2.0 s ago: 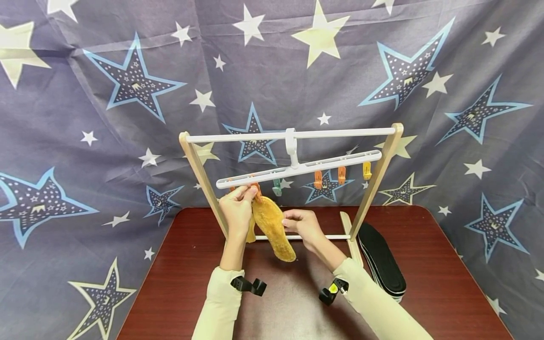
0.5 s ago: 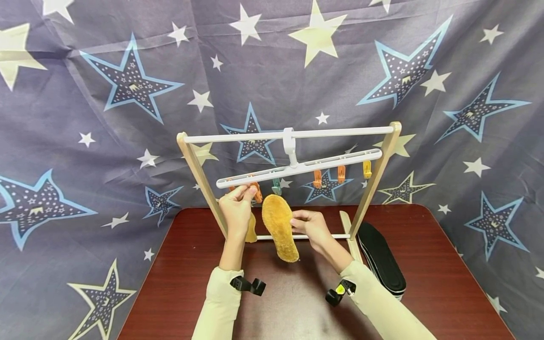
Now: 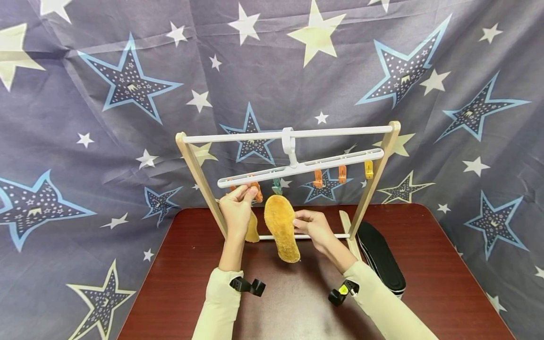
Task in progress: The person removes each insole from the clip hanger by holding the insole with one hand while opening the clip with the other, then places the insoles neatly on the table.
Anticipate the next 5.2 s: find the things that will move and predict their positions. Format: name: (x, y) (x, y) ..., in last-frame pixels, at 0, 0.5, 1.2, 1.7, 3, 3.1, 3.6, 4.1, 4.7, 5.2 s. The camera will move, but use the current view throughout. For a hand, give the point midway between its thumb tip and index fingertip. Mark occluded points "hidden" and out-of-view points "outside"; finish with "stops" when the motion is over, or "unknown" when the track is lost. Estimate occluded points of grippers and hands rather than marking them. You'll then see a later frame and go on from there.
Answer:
yellow insole: (282, 228) (288, 228) (299, 225) (310, 222) (352, 224) (356, 225) (374, 226) (387, 229) (387, 243) (385, 247)
right hand: (285, 219) (290, 220) (303, 217) (314, 215) (356, 216) (360, 217) (377, 217) (390, 218) (383, 228) (381, 231)

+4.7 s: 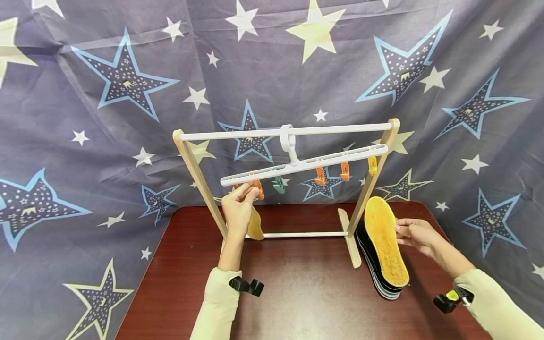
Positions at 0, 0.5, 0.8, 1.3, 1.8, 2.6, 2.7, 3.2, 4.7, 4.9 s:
yellow insole: (385, 241) (384, 245) (382, 247) (380, 248) (379, 249) (378, 251) (379, 252) hidden (380, 254) (380, 254)
right hand: (382, 226) (379, 229) (375, 231) (373, 232) (372, 232) (371, 233) (372, 233) (373, 233) (374, 237) (374, 238)

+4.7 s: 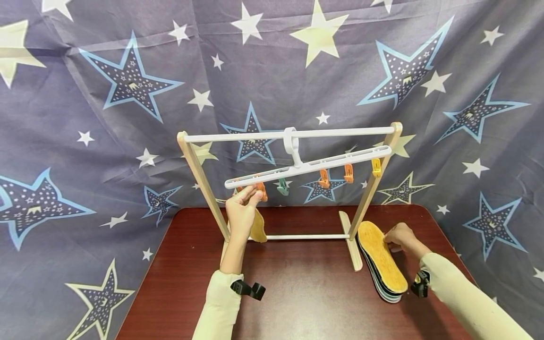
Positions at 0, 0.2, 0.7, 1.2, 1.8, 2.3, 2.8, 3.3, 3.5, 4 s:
left hand: (252, 188) (252, 189) (253, 189) (252, 188) (252, 189) (251, 188) (251, 188) (250, 188) (249, 189) (235, 192)
right hand: (376, 240) (376, 240) (377, 241) (378, 242) (378, 242) (378, 243) (378, 243) (369, 235) (359, 233) (334, 226)

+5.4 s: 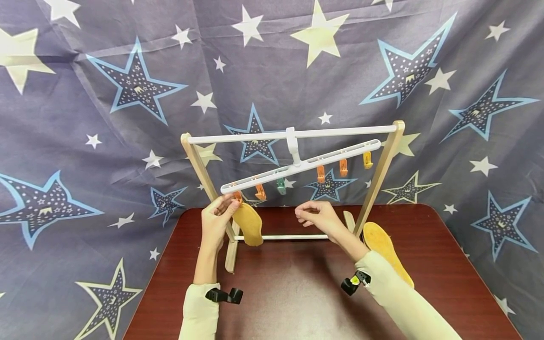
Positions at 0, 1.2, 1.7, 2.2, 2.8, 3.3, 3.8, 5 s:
yellow insole: (248, 223) (248, 223) (251, 232) stops
right hand: (289, 211) (262, 217) (258, 219) stops

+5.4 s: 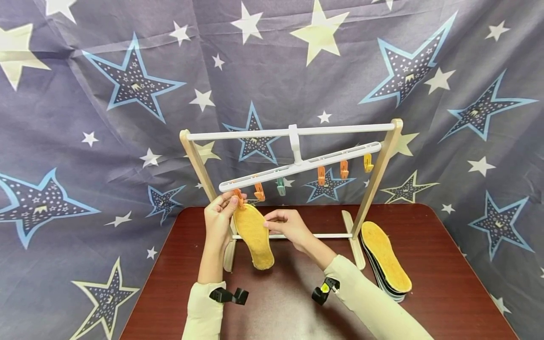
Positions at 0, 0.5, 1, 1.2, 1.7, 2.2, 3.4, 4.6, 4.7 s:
yellow insole: (254, 235) (254, 236) (255, 237) (255, 237) (255, 238) (255, 238) (257, 239) (262, 241) (263, 241)

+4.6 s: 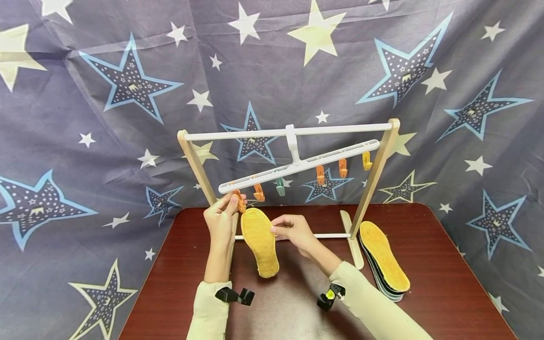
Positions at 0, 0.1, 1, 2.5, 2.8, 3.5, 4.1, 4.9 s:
yellow insole: (261, 242) (262, 242) (268, 240) (303, 229) (317, 226) (344, 224) (362, 224) (388, 231)
right hand: (264, 227) (264, 227) (272, 225) (309, 215) (322, 213) (351, 212) (368, 212) (390, 216)

